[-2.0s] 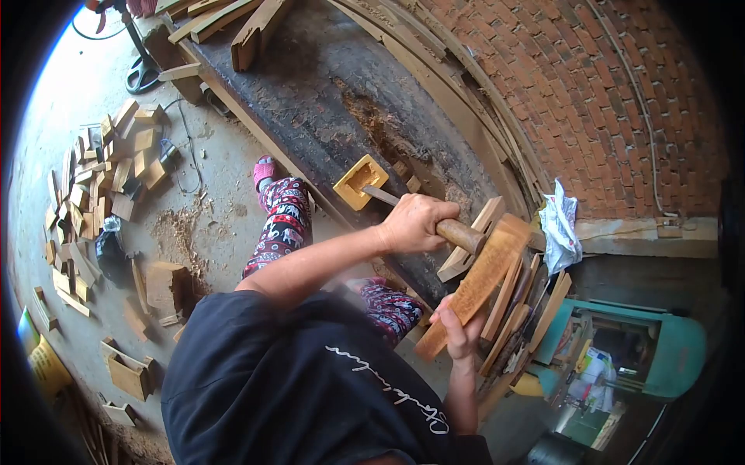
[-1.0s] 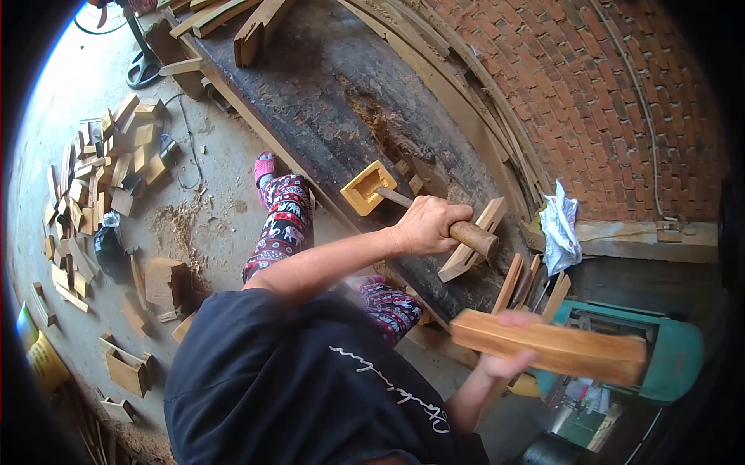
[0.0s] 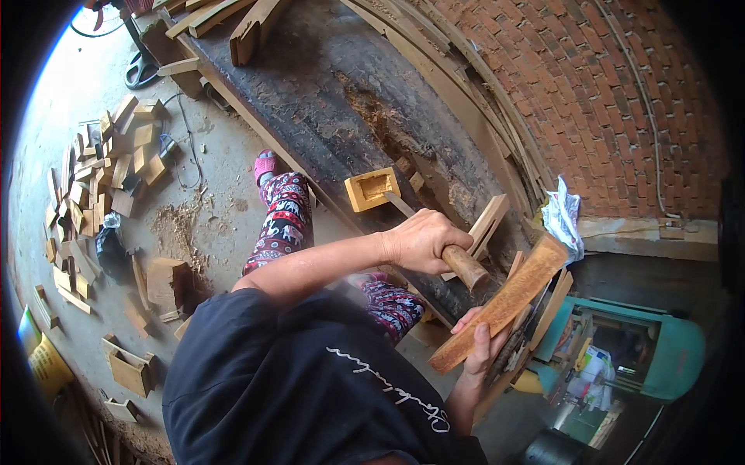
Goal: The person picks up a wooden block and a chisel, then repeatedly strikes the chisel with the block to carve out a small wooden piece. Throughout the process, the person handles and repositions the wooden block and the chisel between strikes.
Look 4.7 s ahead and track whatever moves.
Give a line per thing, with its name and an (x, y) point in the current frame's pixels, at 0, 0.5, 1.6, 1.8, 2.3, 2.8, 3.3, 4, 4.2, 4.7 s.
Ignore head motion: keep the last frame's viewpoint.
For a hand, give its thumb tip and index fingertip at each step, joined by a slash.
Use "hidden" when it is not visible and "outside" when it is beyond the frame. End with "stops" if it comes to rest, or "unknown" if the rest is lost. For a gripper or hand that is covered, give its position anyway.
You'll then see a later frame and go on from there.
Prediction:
wood-handled chisel: (440, 242) (443, 229) (440, 225) (439, 223) (439, 225) (445, 248) (441, 229) (442, 236) (436, 228) (419, 168)
long wooden mallet block: (503, 306) (515, 305) (491, 299) (551, 344) (530, 370) (509, 320) (565, 356) (514, 301) (484, 287) (458, 280)
small hollowed yellow wooden piece: (372, 189) (379, 191) (379, 191) (379, 191) (379, 191) (379, 191) (379, 191) (379, 191) (387, 196) (395, 205)
left hand: (452, 266)/(451, 253) (461, 250)/(458, 237) (457, 243)/(457, 230) (459, 242)/(456, 228) (453, 244)/(452, 232) (464, 272)/(464, 260) (466, 250)/(460, 237) (457, 260)/(458, 247) (450, 255)/(450, 242) (455, 194)/(441, 185)
right hand: (481, 325)/(504, 292) (487, 325)/(500, 298) (462, 326)/(488, 295) (502, 349)/(540, 313) (481, 348)/(519, 315) (471, 335)/(511, 309) (526, 350)/(552, 315) (478, 319)/(505, 292) (460, 309)/(481, 285) (439, 301)/(456, 282)

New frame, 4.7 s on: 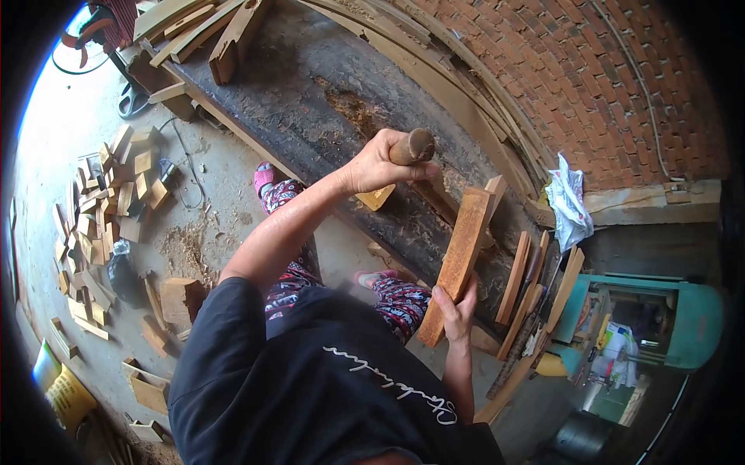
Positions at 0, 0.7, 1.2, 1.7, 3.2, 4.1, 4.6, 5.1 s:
wood-handled chisel: (396, 156) (429, 224) (433, 219) (417, 241) (411, 235) (444, 249) (436, 242) (436, 248)
long wooden mallet block: (456, 265) (527, 286) (551, 320) (485, 298) (479, 293) (493, 296) (491, 303) (513, 310)
small hollowed yellow wooden piece: (374, 193) (407, 202) stops
left hand: (434, 176)/(421, 169) (455, 243)/(450, 232) (467, 227)/(451, 222) (429, 267)/(431, 253) (437, 258)/(428, 249) (475, 265)/(462, 257) (463, 264)/(455, 255) (467, 269)/(456, 260)
right hand: (438, 288)/(455, 267) (497, 308)/(518, 277) (508, 330)/(508, 299) (459, 325)/(481, 293) (446, 321)/(471, 293) (464, 335)/(485, 306) (463, 330)/(479, 309) (478, 335)/(502, 305)

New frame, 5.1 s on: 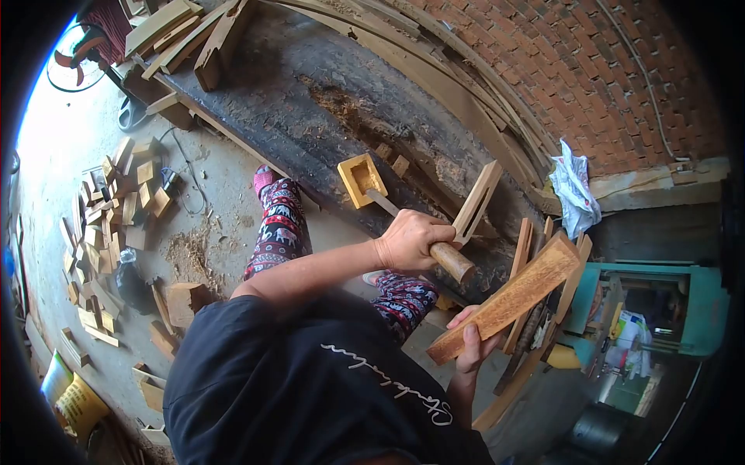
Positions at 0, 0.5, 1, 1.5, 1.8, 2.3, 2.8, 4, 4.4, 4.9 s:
wood-handled chisel: (421, 235) (420, 227) (414, 220) (431, 245) (432, 245) (434, 241) (431, 242) (425, 232) (425, 216) (421, 228)
long wooden mallet block: (509, 299) (539, 327) (496, 302) (501, 308) (527, 320) (540, 347) (484, 298) (518, 308) (491, 277) (506, 298)
small hollowed yellow wooden piece: (362, 181) (362, 181) (362, 181) (367, 197) (364, 186) stops
left hand: (456, 256)/(442, 246) (445, 249)/(445, 239) (433, 241)/(437, 230) (451, 267)/(457, 254) (450, 268)/(454, 257) (453, 263)/(451, 253) (447, 261)/(445, 252) (447, 254)/(448, 243) (444, 234)/(441, 220) (439, 249)/(437, 239)
right hand: (471, 326)/(498, 293) (476, 345)/(503, 312) (441, 320)/(468, 294) (458, 333)/(497, 301) (483, 344)/(518, 308) (479, 353)/(511, 318) (453, 341)/(475, 313) (486, 335)/(501, 304) (451, 319)/(489, 285) (461, 325)/(485, 298)

